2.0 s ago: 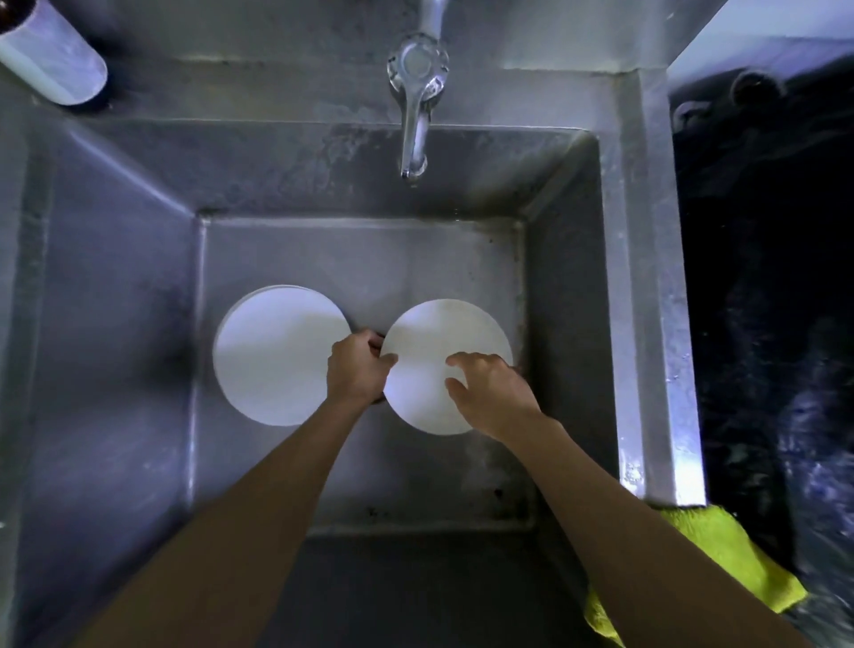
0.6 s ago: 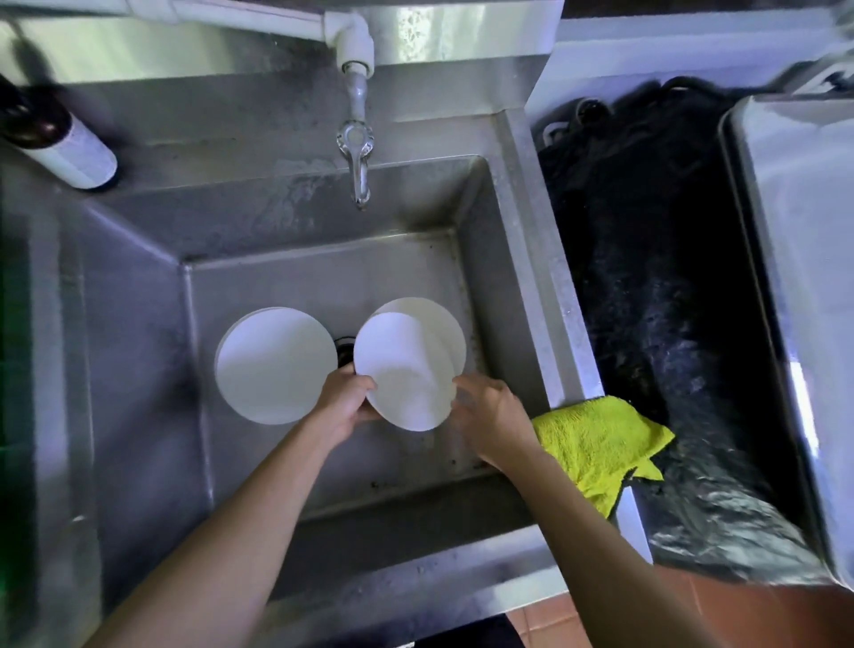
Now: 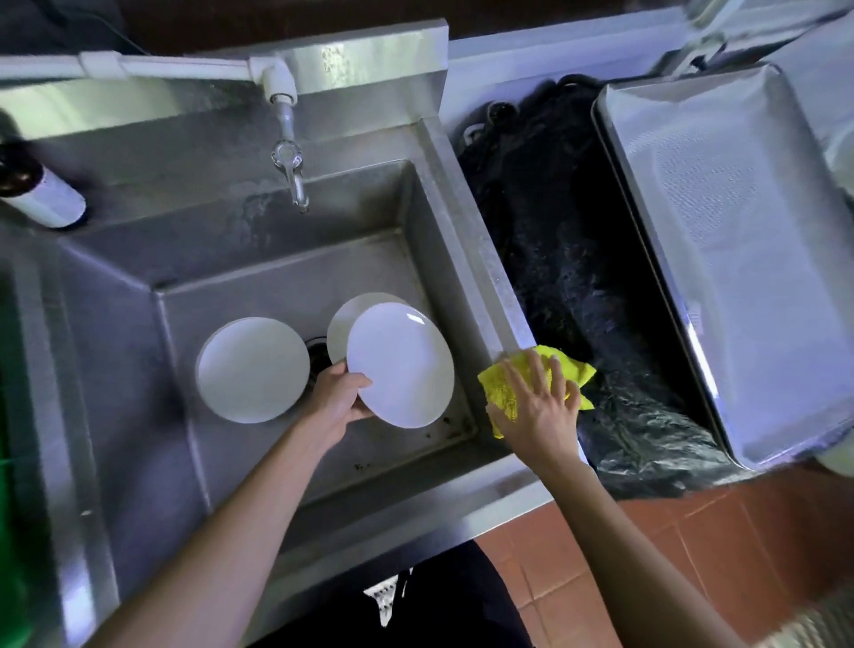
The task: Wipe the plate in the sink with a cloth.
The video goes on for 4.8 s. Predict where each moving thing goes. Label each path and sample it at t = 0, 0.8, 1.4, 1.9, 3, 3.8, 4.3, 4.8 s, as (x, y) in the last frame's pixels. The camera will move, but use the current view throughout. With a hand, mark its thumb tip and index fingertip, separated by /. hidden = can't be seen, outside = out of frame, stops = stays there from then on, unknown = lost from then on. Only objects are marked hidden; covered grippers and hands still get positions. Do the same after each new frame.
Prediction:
white round plate: (399, 365) (430, 380) (413, 407) (408, 421) (337, 368) (331, 359) (377, 382) (412, 412)
yellow cloth with black trim: (534, 383) (528, 369) (416, 386) (378, 381) (385, 329) (391, 368) (408, 322) (356, 366)
left hand: (369, 385)/(372, 359) (385, 407)/(384, 380) (373, 444)/(368, 403) (361, 463)/(361, 417) (314, 426)/(304, 382) (312, 431)/(296, 378) (339, 444)/(333, 398) (353, 460)/(351, 425)
right hand: (490, 406)/(507, 364) (519, 392)/(520, 359) (408, 421)/(395, 373) (370, 427)/(346, 368) (362, 357)/(362, 300) (379, 407)/(372, 345) (392, 351)/(388, 291) (341, 420)/(311, 357)

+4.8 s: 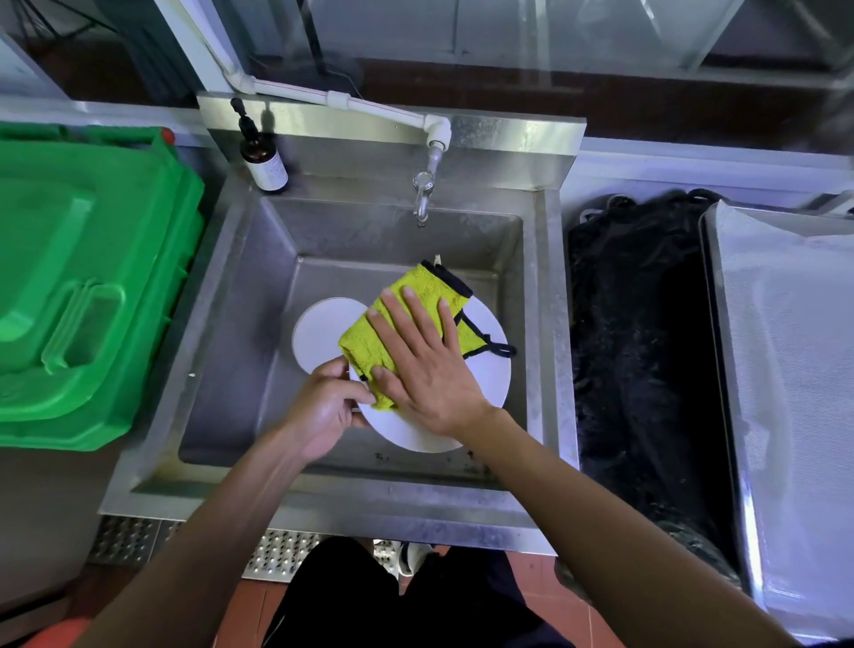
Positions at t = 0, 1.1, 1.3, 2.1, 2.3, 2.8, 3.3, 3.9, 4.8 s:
white round plate: (431, 370) (415, 314) (414, 313) (404, 348) (408, 345) (412, 308) (425, 328) (397, 331) (422, 320)
yellow cloth with black trim: (407, 330) (452, 363) (460, 355) (468, 344) (468, 331) (475, 308) (466, 330) (468, 350) (447, 347)
left hand: (376, 401)/(385, 373) (380, 374)/(382, 330) (377, 372)/(376, 327) (345, 374)/(366, 350) (346, 360)/(371, 342) (358, 319)/(381, 274) (392, 313)/(400, 325) (375, 333)/(376, 317) (396, 329)/(407, 313)
right hand: (380, 364)/(380, 312) (423, 373)/(454, 336) (438, 360)/(491, 325) (459, 346)/(478, 316) (460, 338)/(473, 304) (479, 325)/(478, 286) (485, 355)/(470, 318) (466, 367)/(470, 319) (409, 358)/(436, 324)

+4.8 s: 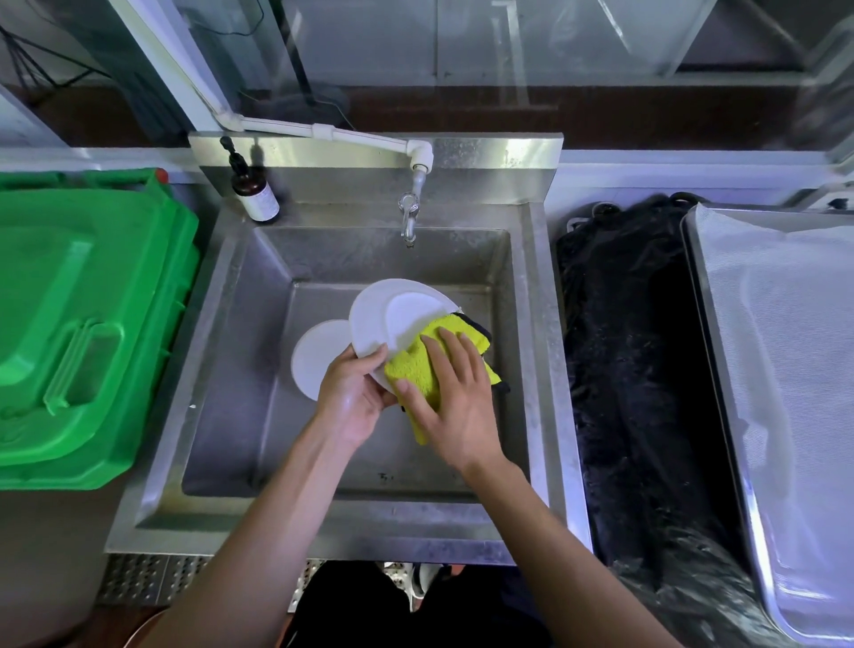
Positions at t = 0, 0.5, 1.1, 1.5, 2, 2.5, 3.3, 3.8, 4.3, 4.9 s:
white round plate: (414, 339) (415, 336) (438, 375) (442, 395) (418, 374) (392, 336) (392, 334) (395, 367) (377, 365) (424, 308)
yellow cloth with black trim: (439, 365) (472, 359) (458, 318) (425, 330) (427, 314) (432, 335) (449, 361) (445, 331) (395, 307) (479, 343)
left hand: (388, 350)/(399, 334) (393, 362)/(400, 333) (408, 396)/(418, 373) (408, 410)/(422, 392) (387, 399)/(398, 372) (371, 371)/(378, 340) (364, 371)/(375, 335) (356, 394)/(369, 365) (348, 371)/(366, 352) (389, 325)/(396, 331)
right hand: (402, 378)/(428, 342) (459, 352)/(485, 325) (442, 312)/(452, 288) (385, 350)/(396, 319) (418, 308)/(428, 283) (409, 348)/(431, 317) (436, 354)/(477, 326) (439, 326)/(462, 293) (379, 331)/(386, 297) (469, 358)/(484, 321)

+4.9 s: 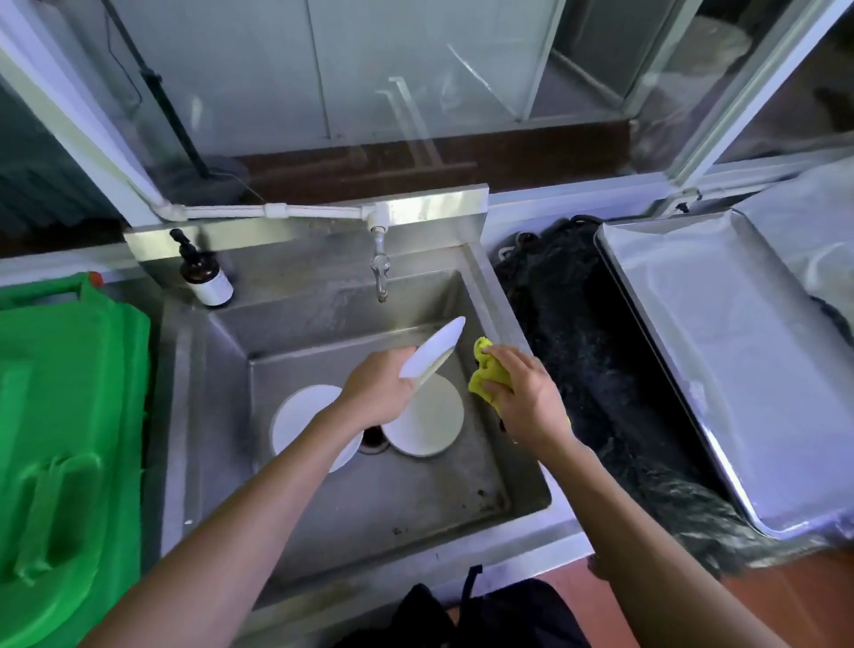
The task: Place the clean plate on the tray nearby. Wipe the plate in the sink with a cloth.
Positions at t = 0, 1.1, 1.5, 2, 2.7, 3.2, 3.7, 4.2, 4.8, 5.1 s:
white round plate: (430, 353) (697, 295) (690, 294) (686, 284) stops
yellow cloth with black trim: (488, 371) (783, 357) (779, 357) (775, 363) (676, 324) (469, 366) (427, 386) (422, 392) (432, 393) (438, 397)
left hand: (404, 376)/(414, 379) (693, 309)/(719, 301) (668, 326)/(709, 305) (672, 320)/(685, 306) (582, 340)/(590, 328) (399, 401)/(404, 384) (375, 418)/(378, 408) (392, 432)/(387, 426) (397, 430)/(390, 424) (402, 430)/(397, 419)
right hand: (485, 387)/(487, 352) (772, 364)/(782, 342) (773, 366)/(781, 344) (768, 372)/(776, 349) (669, 337)/(674, 306) (465, 379)/(463, 344) (426, 396)/(421, 370) (422, 402)/(416, 380) (432, 402)/(426, 381) (436, 405)/(433, 384)

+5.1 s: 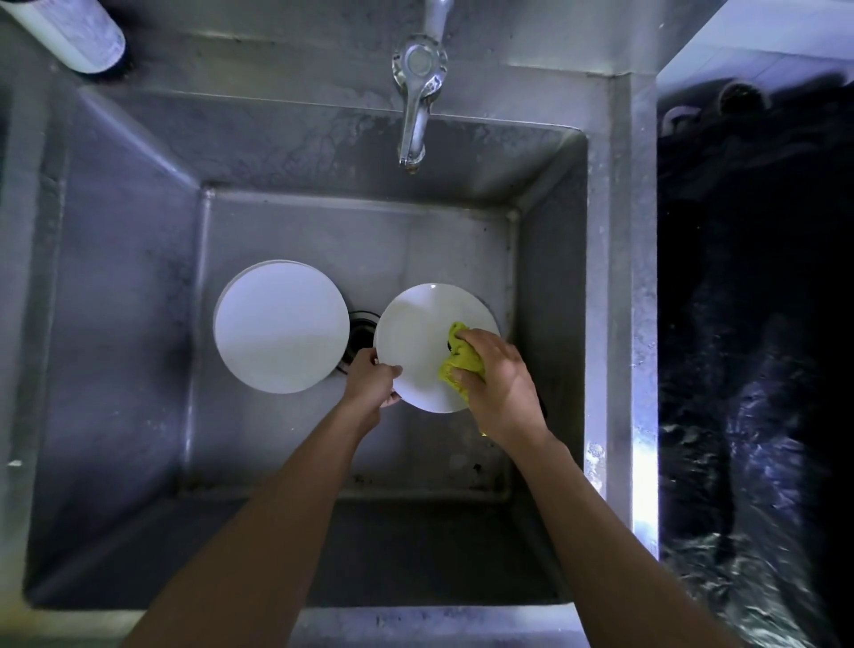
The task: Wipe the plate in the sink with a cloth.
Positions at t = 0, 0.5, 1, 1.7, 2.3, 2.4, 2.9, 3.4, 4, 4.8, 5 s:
white round plate: (438, 347) (425, 377) (418, 415) (376, 517) (347, 576) (359, 554) (337, 484) (301, 467) (312, 459) (372, 556) (361, 567)
yellow cloth with black trim: (463, 358) (469, 392) (440, 414) (319, 500) (277, 460) (310, 448) (407, 407) (335, 488) (387, 489) (304, 473) (300, 481)
left hand: (399, 370)/(395, 353) (384, 405)/(396, 368) (341, 473)/(360, 417) (210, 606)/(284, 500) (178, 641)/(239, 560) (198, 629)/(257, 543) (231, 592)/(251, 526) (189, 578)/(205, 528) (208, 575)/(227, 504) (219, 631)/(277, 549) (212, 645)/(274, 556)
right hand: (456, 372)/(462, 334) (456, 405)/(463, 358) (394, 457)/(402, 396) (265, 569)/(260, 451) (233, 507)/(222, 376) (262, 480)/(268, 351) (360, 449)/(409, 343) (275, 530)/(312, 434) (341, 540)/(399, 445) (251, 518)/(268, 398) (249, 517)/(268, 399)

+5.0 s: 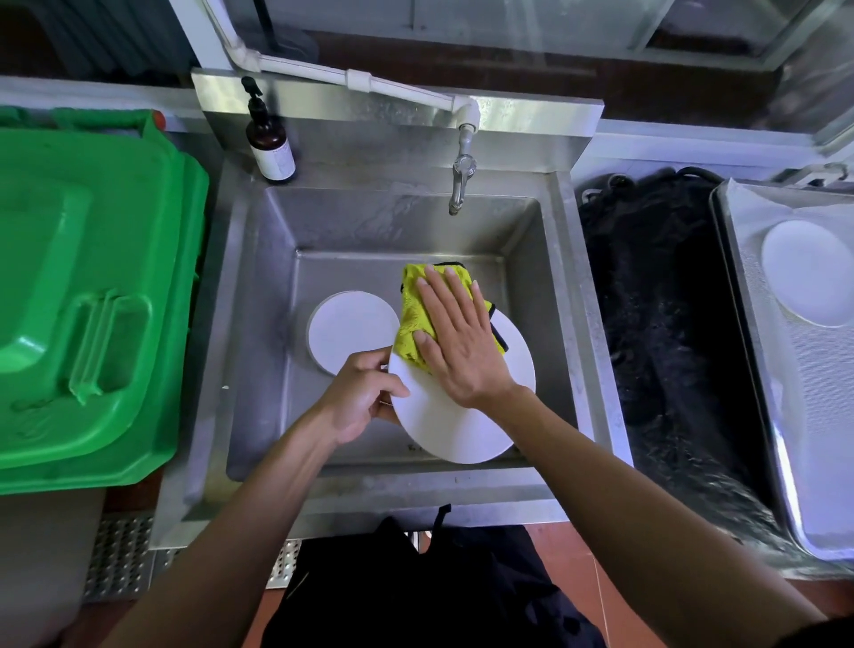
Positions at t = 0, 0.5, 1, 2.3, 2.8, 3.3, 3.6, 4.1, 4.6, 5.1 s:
white round plate: (462, 381) (445, 340) (442, 313) (436, 344) (454, 340) (475, 305) (463, 313) (438, 301) (444, 303) (449, 298)
yellow cloth with black trim: (442, 314) (485, 316) (473, 338) (494, 324) (509, 318) (538, 306) (519, 320) (499, 330) (472, 320) (478, 313)
left hand: (406, 392)/(420, 373) (407, 379)/(415, 346) (407, 358)/(410, 320) (380, 343)/(424, 320) (400, 324)/(467, 311) (401, 299)/(420, 325) (429, 302)/(444, 316) (415, 303)/(420, 294) (420, 315)/(431, 302) (432, 312)/(441, 299)
right hand: (422, 328)/(426, 281) (471, 325)/(497, 289) (447, 354)/(481, 321) (487, 325)/(493, 291) (505, 330)/(505, 300) (539, 322)/(541, 295) (516, 333)/(514, 309) (507, 360)/(502, 312) (465, 334)/(470, 289) (445, 330)/(459, 296)

